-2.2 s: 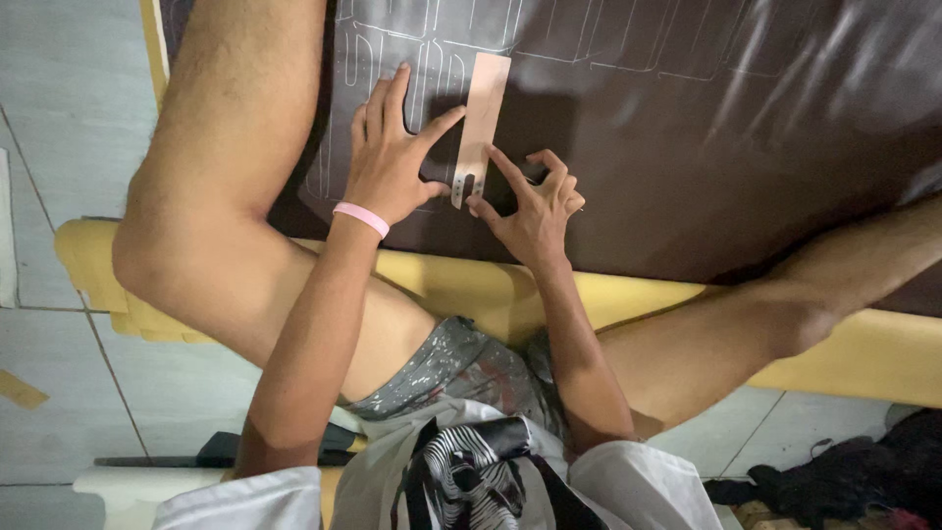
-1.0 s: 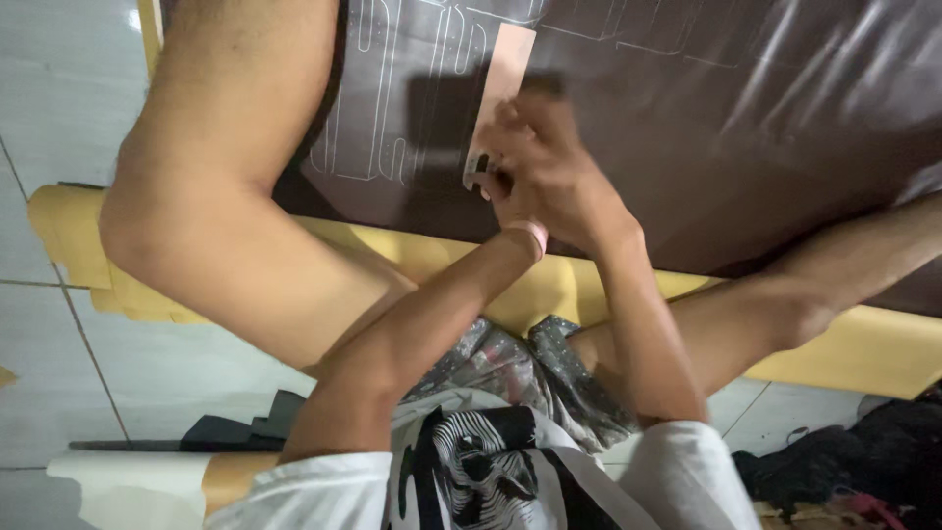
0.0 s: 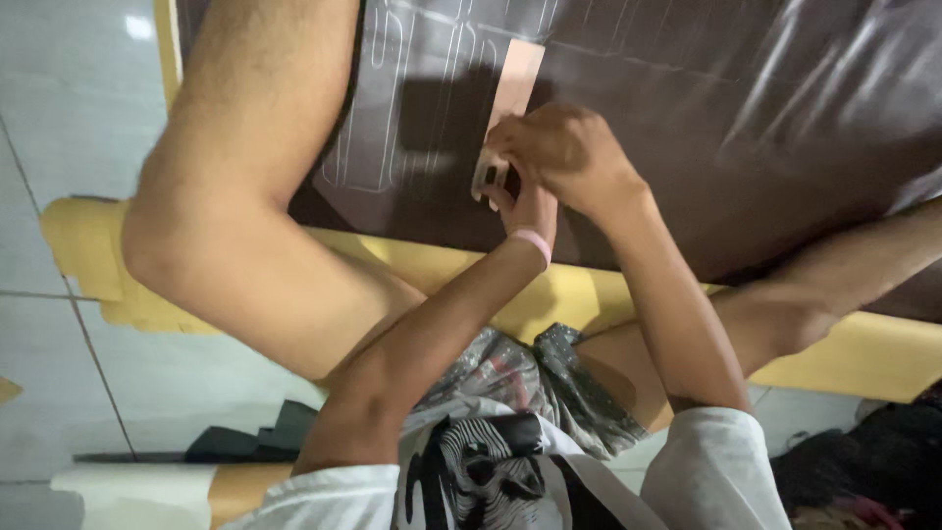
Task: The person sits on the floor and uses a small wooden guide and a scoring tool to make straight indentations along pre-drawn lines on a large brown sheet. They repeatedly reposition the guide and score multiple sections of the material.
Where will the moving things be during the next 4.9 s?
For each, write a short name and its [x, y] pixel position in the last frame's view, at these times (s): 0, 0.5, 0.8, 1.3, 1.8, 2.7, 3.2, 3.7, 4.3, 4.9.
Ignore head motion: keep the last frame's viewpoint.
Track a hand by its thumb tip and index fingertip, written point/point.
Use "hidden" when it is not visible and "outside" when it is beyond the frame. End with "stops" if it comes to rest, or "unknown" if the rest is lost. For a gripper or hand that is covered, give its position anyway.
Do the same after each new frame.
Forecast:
pinkish slotted wooden guide: [508, 118] [487, 138] [481, 144] [478, 130] [478, 129] [480, 126] [477, 127] [473, 125] [473, 124] [455, 138]
thin scoring tool: hidden hidden [548, 79] [503, 148] [467, 205] [491, 215] [498, 186] [490, 175] [478, 172] hidden
left hand: [482, 189]/[511, 164] [501, 187]/[510, 156] [488, 183]/[497, 156] [454, 188]/[476, 142] [450, 190]/[476, 134] [452, 186]/[472, 160] [448, 190]/[474, 157] [442, 191]/[467, 158] [441, 189]/[471, 153] [472, 158]/[444, 142]
right hand: [517, 152]/[495, 142] [541, 68]/[520, 56] [570, 88]/[558, 80] [520, 180]/[505, 166] [497, 218]/[478, 204] [514, 237]/[498, 226] [513, 200]/[507, 188] [508, 185]/[498, 176] [491, 182]/[482, 172] [608, 232]/[603, 226]

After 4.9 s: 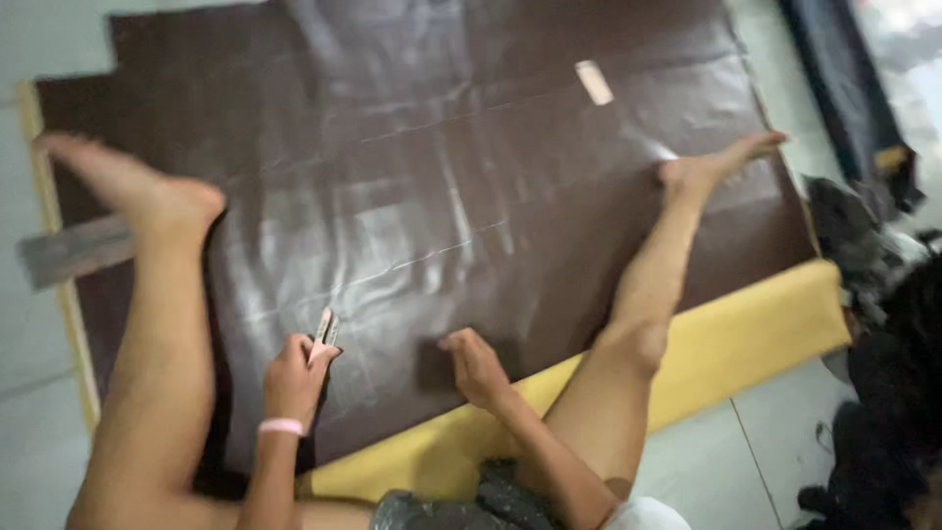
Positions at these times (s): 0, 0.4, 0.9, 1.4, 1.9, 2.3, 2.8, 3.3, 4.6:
pinkish slotted wooden guide: [319, 342] [408, 338] [414, 334] [390, 327] [375, 323] [375, 326] [373, 324] [386, 319] [383, 321]
left hand: [338, 348]/[314, 348] [400, 354]/[379, 330] [406, 370]/[387, 323] [375, 364]/[360, 318] [376, 367]/[361, 314] [377, 370]/[364, 315] [372, 372]/[357, 318] [415, 349]/[415, 319] [389, 356]/[380, 301]
right hand: [457, 346]/[449, 344] [429, 373]/[442, 320] [429, 384]/[427, 329] [406, 376]/[405, 322] [395, 376]/[394, 322] [394, 379]/[394, 323] [392, 378]/[396, 324] [380, 375]/[367, 376] [391, 267]/[382, 265]

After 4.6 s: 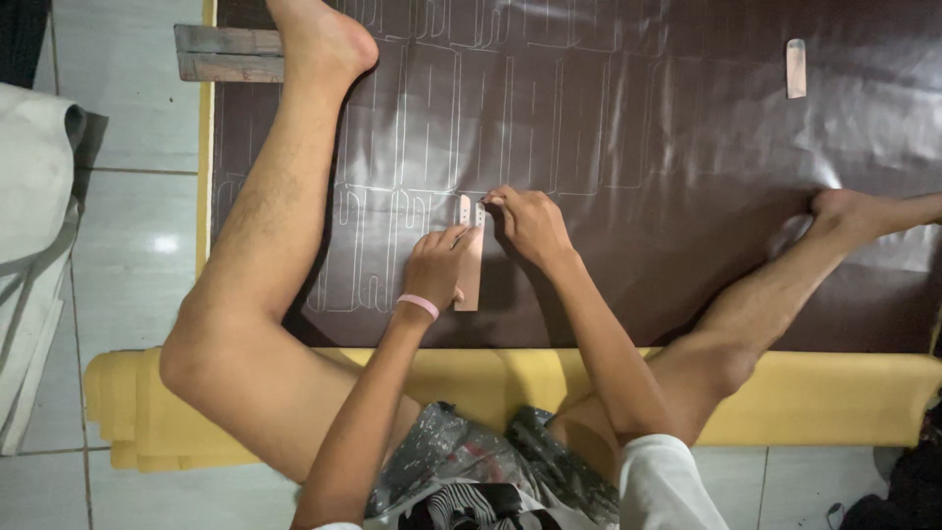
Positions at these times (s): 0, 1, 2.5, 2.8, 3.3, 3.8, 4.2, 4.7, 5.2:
pinkish slotted wooden guide: [469, 253] [475, 252] [473, 250] [472, 249] [418, 247] [527, 270] [515, 258] [514, 254] [507, 256]
thin scoring tool: [486, 203] [500, 303] [479, 211] [482, 207] [605, 268] hidden hidden hidden hidden
left hand: [460, 290]/[473, 232] [462, 292]/[478, 229] [457, 293]/[477, 241] [455, 297]/[484, 255] [433, 249]/[404, 236] [498, 273]/[484, 234] [495, 298]/[497, 241] [497, 301]/[500, 246] [489, 299]/[493, 248]
right hand: [500, 202]/[492, 197] [524, 319]/[505, 306] [498, 210]/[489, 207] [502, 204]/[490, 203] [627, 280]/[614, 280] [545, 302]/[567, 260] [520, 296]/[531, 250] [515, 293]/[529, 247] [512, 294]/[524, 249]

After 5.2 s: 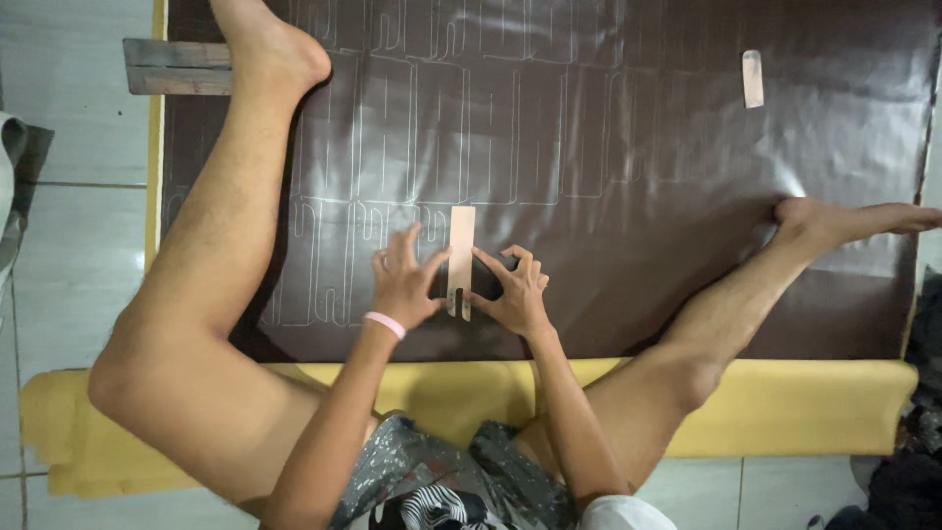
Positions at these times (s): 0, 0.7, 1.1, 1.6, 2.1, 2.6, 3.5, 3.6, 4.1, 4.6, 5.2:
pinkish slotted wooden guide: [461, 262] [450, 258] [450, 259] [460, 265] [467, 257] [469, 254] [468, 256] [467, 254] [467, 254] [463, 255] [408, 277]
thin scoring tool: hidden hidden hidden [454, 207] [466, 262] [477, 314] [486, 308] [487, 305] [488, 289] [471, 296] [539, 289]
left hand: [444, 305]/[446, 255] [448, 299]/[469, 268] [441, 300]/[465, 266] [482, 288]/[481, 265] [448, 306]/[469, 275] [457, 305]/[466, 279] [458, 309]/[471, 283] [458, 309]/[471, 282] [457, 310]/[471, 281] [453, 310]/[466, 282] [442, 272]/[424, 253]
right hand: [468, 300]/[479, 255] [442, 310]/[423, 311] [442, 291]/[432, 287] [471, 208]/[461, 204] [499, 287]/[485, 263] [496, 325]/[480, 314] [512, 324]/[495, 307] [512, 321]/[496, 302] [511, 303]/[498, 287] [487, 306]/[475, 294] [558, 296]/[548, 293]

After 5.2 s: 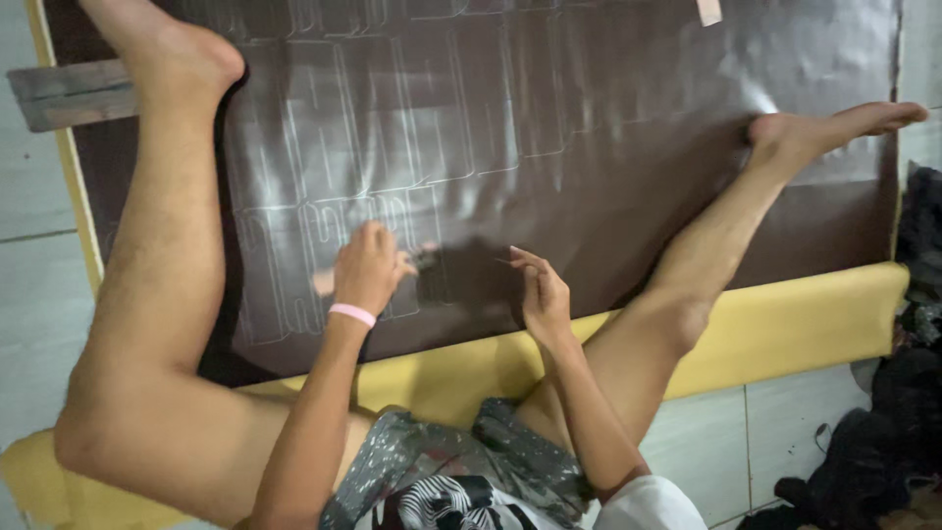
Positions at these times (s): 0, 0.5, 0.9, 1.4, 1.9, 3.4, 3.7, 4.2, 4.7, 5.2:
pinkish slotted wooden guide: [374, 269] [468, 240] [457, 242] [453, 242] [453, 246] [451, 241] stops
thin scoring tool: [508, 261] hidden hidden hidden [509, 220] [451, 211] [449, 180] [465, 296] [480, 282] [468, 211]
left hand: [408, 258]/[386, 242] [446, 267]/[431, 236] [451, 284]/[442, 226] [451, 288]/[440, 226] [472, 286]/[479, 255] [449, 284]/[438, 220] [447, 285]/[445, 208] [448, 280]/[445, 203] [449, 281]/[446, 206] [442, 275]/[449, 224]
right hand: [528, 265]/[517, 263] [485, 285]/[499, 240] [467, 290]/[472, 239] [461, 292]/[469, 240] [514, 231]/[506, 221] [467, 219]/[458, 215] [461, 178]/[454, 179] [489, 306]/[469, 290] [508, 289]/[494, 279] [487, 213]/[474, 209]

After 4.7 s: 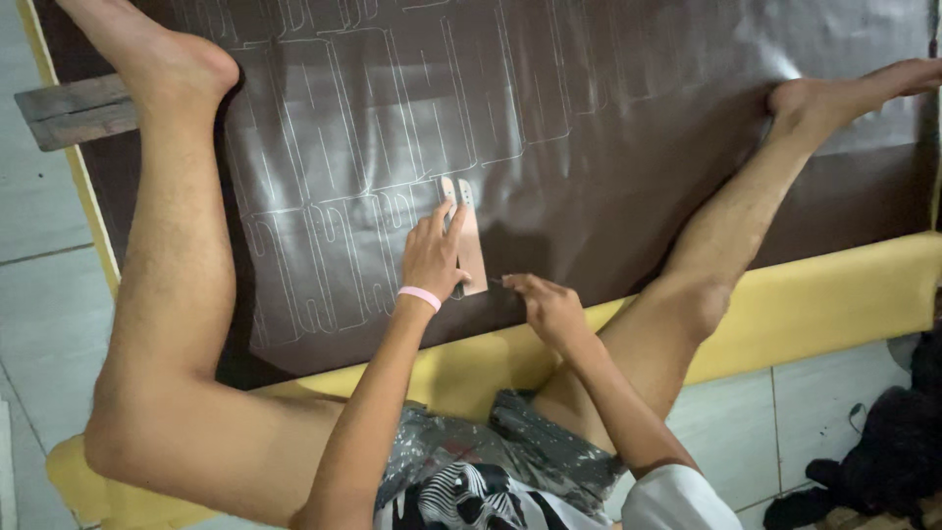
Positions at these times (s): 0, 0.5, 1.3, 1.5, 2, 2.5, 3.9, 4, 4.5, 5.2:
pinkish slotted wooden guide: [467, 237] [467, 239] [471, 241] [474, 240] [468, 240] [471, 244] [524, 239] [518, 240] [508, 235] [506, 233]
thin scoring tool: [499, 281] [484, 209] [479, 196] [473, 205] [461, 197] [469, 199] hidden hidden hidden hidden
left hand: [468, 281]/[462, 206] [461, 275]/[466, 224] [464, 273]/[472, 238] [464, 271]/[475, 237] [465, 277]/[471, 241] [466, 286]/[482, 242] [486, 253]/[467, 215] [497, 269]/[477, 222] [503, 282]/[493, 226] [503, 284]/[494, 228]
right hand: [527, 287]/[512, 277] [503, 211]/[490, 207] [498, 192]/[487, 186] [488, 199]/[476, 197] [483, 195]/[469, 192] [484, 195]/[470, 193] [534, 281]/[545, 223] [526, 279]/[533, 222] [516, 277]/[522, 219] [512, 275]/[519, 219]

